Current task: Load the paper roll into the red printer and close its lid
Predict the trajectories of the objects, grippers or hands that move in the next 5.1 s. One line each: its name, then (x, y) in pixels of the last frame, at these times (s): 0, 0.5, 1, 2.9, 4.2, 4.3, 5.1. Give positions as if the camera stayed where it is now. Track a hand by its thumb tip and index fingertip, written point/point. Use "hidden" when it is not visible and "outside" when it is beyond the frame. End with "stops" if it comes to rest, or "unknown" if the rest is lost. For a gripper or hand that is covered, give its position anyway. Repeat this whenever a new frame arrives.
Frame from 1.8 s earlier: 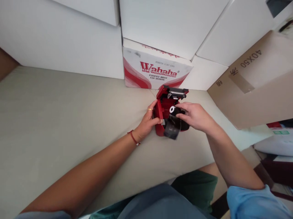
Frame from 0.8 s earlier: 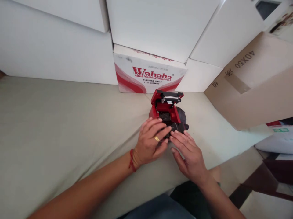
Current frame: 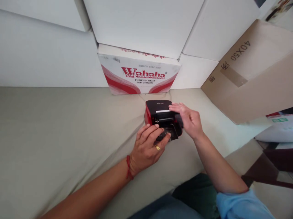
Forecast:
black paper roll with white core: hidden hidden hidden (195, 136) (188, 146) stops
black paper roll with white core: (179, 120) (179, 120) (179, 120) (179, 120) (171, 119) (167, 116) (159, 115)
left hand: (161, 140)/(170, 136) (151, 130)/(158, 116) (153, 128)/(156, 113) (152, 128)/(147, 107) stops
right hand: (179, 108)/(167, 110) (175, 123)/(166, 119) (177, 133)/(167, 129) (194, 142)/(195, 135) (168, 122)/(162, 118) (166, 119)/(160, 116) (165, 128)/(157, 124)

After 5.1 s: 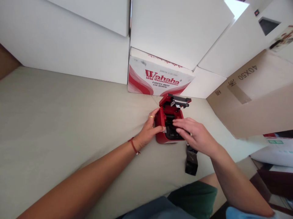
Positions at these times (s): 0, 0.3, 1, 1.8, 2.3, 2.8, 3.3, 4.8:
left hand: (163, 128)/(160, 107) (163, 126)/(160, 109) (173, 140)/(186, 137) (170, 134)/(177, 122) (166, 128)/(162, 107) (165, 128)/(155, 104) (165, 128)/(159, 106) (163, 128)/(161, 108)
right hand: (176, 129)/(169, 124) (179, 150)/(174, 135) (197, 91)/(185, 92) (188, 126)/(180, 124) (193, 128)/(182, 127) (186, 143)/(180, 138) (177, 117)/(182, 130) (176, 122)/(169, 119)

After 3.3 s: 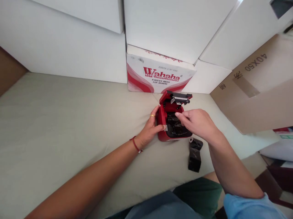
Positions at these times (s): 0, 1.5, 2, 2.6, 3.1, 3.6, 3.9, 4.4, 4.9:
black paper roll with white core: (196, 143) (196, 143) (196, 143) (196, 143) (196, 143) (196, 143) (202, 152) (179, 118) (175, 118)
black paper roll with white core: (173, 117) (173, 118) (175, 120) (178, 112) (219, 126) (184, 147) stops
left hand: (166, 126)/(160, 104) (164, 125)/(162, 105) (165, 126)/(164, 106) (165, 126)/(164, 106) (165, 125)/(164, 106) (165, 125)/(164, 106) (165, 125)/(163, 106) (164, 123)/(160, 107) (172, 141)/(183, 133)
right hand: (178, 114)/(183, 127) (177, 119)/(171, 116) (180, 121)/(173, 116) (178, 116)/(175, 113) (220, 125)/(211, 121) (200, 135)/(194, 130) (207, 154)/(202, 150) (182, 121)/(177, 115) (179, 115)/(175, 114)

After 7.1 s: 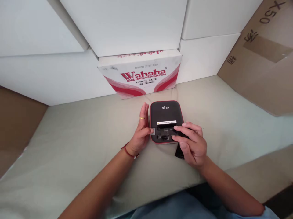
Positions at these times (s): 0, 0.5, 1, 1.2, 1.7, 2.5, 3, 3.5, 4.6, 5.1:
black paper roll with white core: hidden (165, 122) (162, 123) (163, 121) (170, 121) (208, 124) stops
black paper roll with white core: (180, 151) (180, 151) (180, 151) (180, 151) (180, 151) (187, 130) (178, 122) (164, 118) (163, 123) (164, 122)
left hand: (153, 131)/(147, 103) (154, 134)/(152, 115) (145, 144)/(147, 150) (146, 146)/(149, 150) (147, 144)/(150, 149) (145, 145)/(153, 151) (141, 130)/(142, 125) (160, 147)/(165, 136) (160, 150)/(169, 142) (161, 150)/(170, 142)
right hand: (182, 142)/(172, 139) (182, 140)/(170, 139) (169, 118)/(163, 121) (169, 118)/(164, 120) (175, 123)/(173, 118) (190, 129)/(187, 126) (181, 124)/(173, 119) (164, 114)/(158, 111) (162, 113)/(160, 115) (163, 114)/(161, 118)

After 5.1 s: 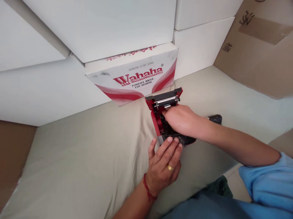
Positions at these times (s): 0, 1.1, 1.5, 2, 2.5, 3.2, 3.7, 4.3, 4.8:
black paper roll with white core: (168, 123) hidden hidden hidden hidden hidden hidden (198, 126) (202, 145)
left hand: (173, 156)/(182, 146) (173, 156)/(183, 147) (172, 153)/(182, 146) (156, 140)/(144, 123) (159, 138)/(138, 119) (155, 133)/(148, 124) (156, 133)/(152, 126) (153, 138)/(149, 143) (157, 136)/(146, 153)
right hand: (167, 116)/(166, 120) (190, 124)/(177, 126) (188, 127)/(176, 126) (189, 149)/(180, 141) (189, 151)/(181, 145) unknown

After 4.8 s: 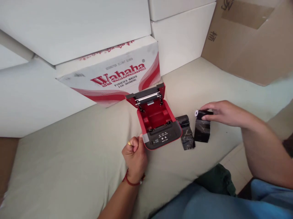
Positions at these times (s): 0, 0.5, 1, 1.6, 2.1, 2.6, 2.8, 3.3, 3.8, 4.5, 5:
black paper roll with white core: (204, 115) (159, 117) (155, 118) (156, 119) (156, 119) (156, 119) (156, 119) (156, 119) (157, 121) (200, 116) (207, 136)
left hand: (144, 135)/(135, 153) (147, 157)/(143, 144) (162, 153)/(169, 141) (160, 156)/(168, 148) (160, 156)/(166, 147) (138, 138)/(126, 119) (142, 138)/(131, 117) (147, 134)/(129, 112) (147, 135)/(138, 114) stops
right hand: (202, 118)/(199, 114) (157, 119)/(152, 116) (156, 114)/(151, 114) (161, 80)/(152, 89) (172, 121)/(162, 124) (174, 140)/(165, 135) (175, 139)/(165, 136) (172, 143)/(166, 137) (161, 113)/(159, 117) (198, 118)/(198, 116) (184, 123)/(178, 120)

